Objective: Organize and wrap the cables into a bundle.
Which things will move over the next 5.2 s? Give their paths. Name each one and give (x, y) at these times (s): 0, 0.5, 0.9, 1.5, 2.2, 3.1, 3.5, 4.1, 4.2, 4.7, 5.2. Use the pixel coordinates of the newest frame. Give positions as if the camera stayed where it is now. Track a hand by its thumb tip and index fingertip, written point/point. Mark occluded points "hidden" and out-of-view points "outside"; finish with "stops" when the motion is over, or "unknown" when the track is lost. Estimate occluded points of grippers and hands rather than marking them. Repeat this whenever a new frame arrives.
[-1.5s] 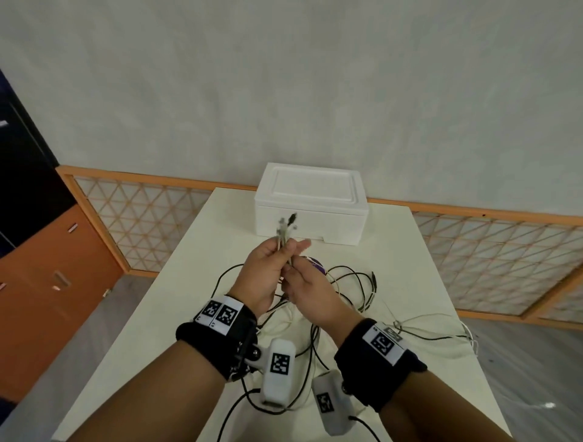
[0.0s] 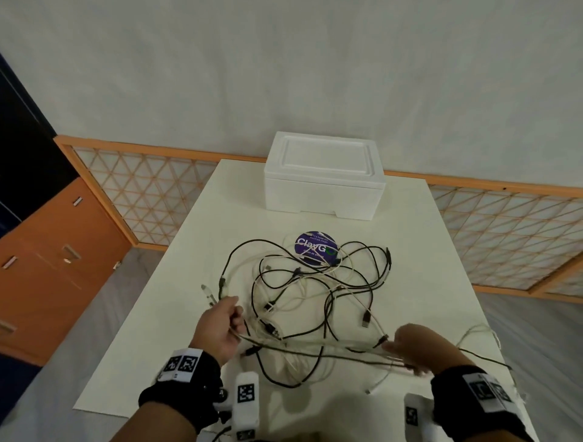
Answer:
bunch of black and white cables: (296, 337) (298, 337) (306, 309) (305, 291) (301, 292) (306, 294) (293, 298) (301, 272) (297, 271) (300, 300) (280, 263)
left hand: (237, 300)/(233, 305) (250, 287)/(246, 297) (289, 266)/(291, 269) (296, 242)/(301, 238) (294, 235)/(300, 237) (314, 225)/(312, 228) (205, 217)/(193, 226) (265, 176)/(263, 180) (227, 165)/(227, 168) (236, 206)/(245, 223) (193, 189)/(196, 217)
right hand: (385, 342)/(399, 354) (385, 332)/(388, 324) (370, 245)/(367, 250) (339, 253)/(340, 253) (298, 271)/(294, 276) (309, 227)/(308, 227) (366, 217)/(369, 225) (317, 223)/(317, 229) (339, 225)/(340, 233) (471, 232)/(469, 209) (319, 274)/(328, 276)

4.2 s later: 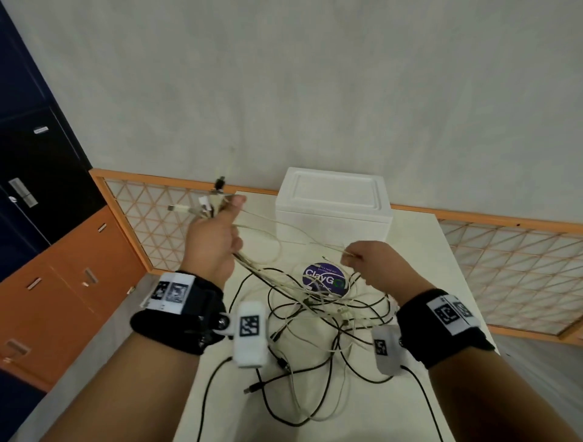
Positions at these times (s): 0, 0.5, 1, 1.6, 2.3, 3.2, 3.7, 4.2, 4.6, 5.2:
bunch of black and white cables: (301, 301) (303, 331) (285, 293) (292, 358) (296, 345) (308, 305) (296, 325) (308, 301) (317, 318) (328, 309)
left hand: (240, 200)/(240, 203) (246, 236)/(254, 253) (208, 220)/(209, 246) (196, 311)/(190, 317) (244, 278)/(231, 288) (294, 218)/(293, 240) (260, 239)/(243, 246) (247, 209)/(231, 202) (336, 259)/(331, 255) (349, 260)/(333, 217)
right hand: (343, 258)/(345, 265) (475, 268)/(473, 245) (324, 305)/(333, 308) (395, 360)/(412, 399) (395, 337)/(395, 336) (291, 274)/(299, 286) (339, 259)/(339, 264) (367, 261)/(374, 273) (337, 208)/(335, 220) (376, 139)/(363, 150)

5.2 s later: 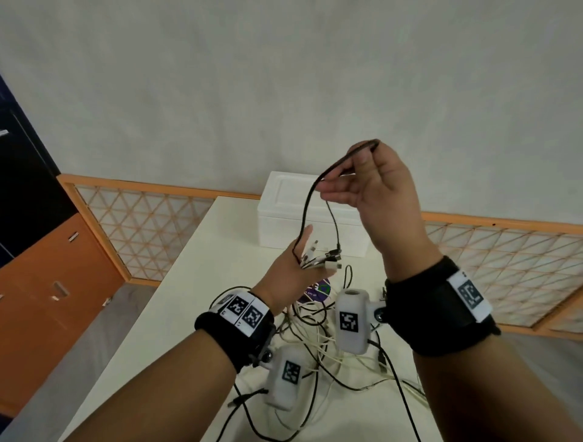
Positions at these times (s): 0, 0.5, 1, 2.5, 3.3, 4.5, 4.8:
bunch of black and white cables: (312, 324) (310, 336) (306, 351) (285, 355) (271, 350) (252, 415) (246, 403)
left hand: (333, 269)/(315, 224) (285, 294)/(275, 282) (286, 289)/(280, 298) (270, 299)/(277, 310) (272, 297)/(269, 317) (202, 337)/(190, 352) (204, 337)/(191, 348)
right hand: (357, 147)/(344, 158) (463, 190)/(453, 187) (403, 305)/(413, 286) (267, 289)/(265, 261) (251, 285)/(243, 278) (290, 389)/(305, 370) (295, 335)/(297, 322)

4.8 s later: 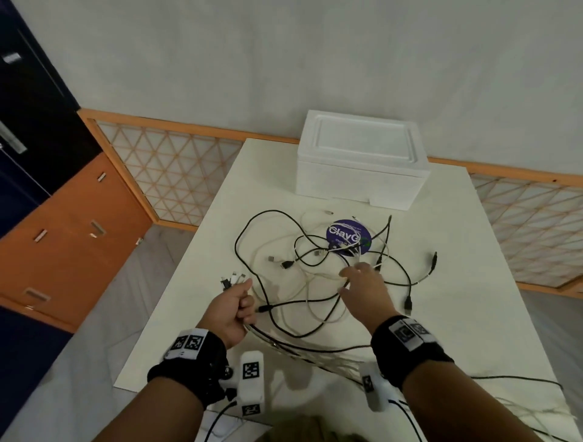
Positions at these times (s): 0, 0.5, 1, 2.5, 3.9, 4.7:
bunch of black and white cables: (296, 344) (292, 323) (300, 288) (329, 277) (329, 269) (322, 263)
left hand: (251, 282)/(240, 292) (261, 265)/(251, 279) (280, 231)/(297, 233) (314, 199)/(322, 201) (297, 185)/(294, 207) (275, 169)/(287, 173)
right hand: (340, 286)/(341, 273) (311, 284)/(315, 272) (302, 223)/(304, 231) (370, 294)/(371, 298) (424, 174)/(414, 171) (379, 292)/(380, 297)

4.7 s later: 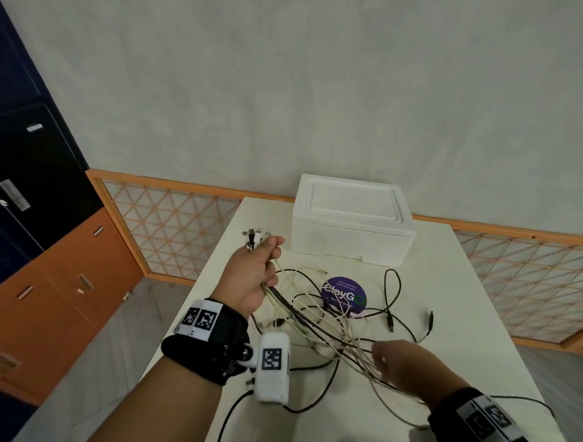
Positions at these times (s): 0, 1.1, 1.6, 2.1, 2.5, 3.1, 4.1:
bunch of black and white cables: (319, 328) (310, 344) (313, 356) (312, 361) (307, 341) (334, 373) (327, 374)
left hand: (272, 236)/(284, 241) (201, 260)/(203, 269) (217, 264)/(214, 274) (257, 273)/(250, 285) (266, 269)/(276, 283) (238, 323)/(228, 329) (274, 298)/(279, 319)
right hand: (377, 358)/(379, 364) (542, 281)/(553, 301) (576, 272)/(557, 267) (400, 324)/(417, 292) (307, 354)/(312, 348) (449, 432)/(467, 422) (416, 309)/(422, 298)

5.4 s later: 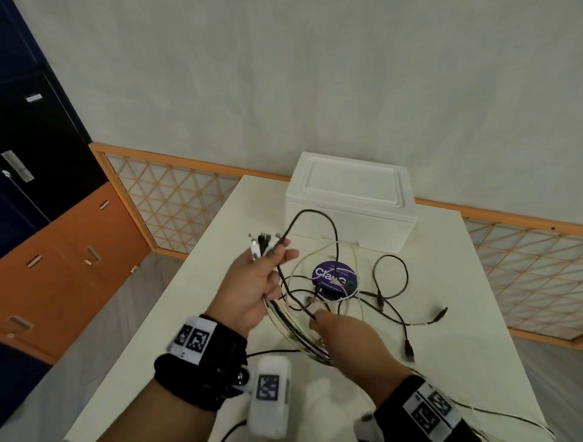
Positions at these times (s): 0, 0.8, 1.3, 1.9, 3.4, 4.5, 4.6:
bunch of black and white cables: (293, 326) (313, 333) (316, 331) (321, 328) (327, 321) (296, 287) (300, 291)
left hand: (282, 247)/(288, 245) (308, 266)/(316, 275) (286, 248)/(294, 241) (300, 248)/(308, 253) (328, 283)/(331, 279) (321, 248)/(316, 253) (324, 249)/(321, 285)
right hand: (316, 324)/(314, 322) (339, 268)/(323, 264) (397, 366)/(390, 364) (376, 261)/(378, 231) (319, 261)/(311, 242) (289, 302)/(290, 306) (292, 302)/(284, 292)

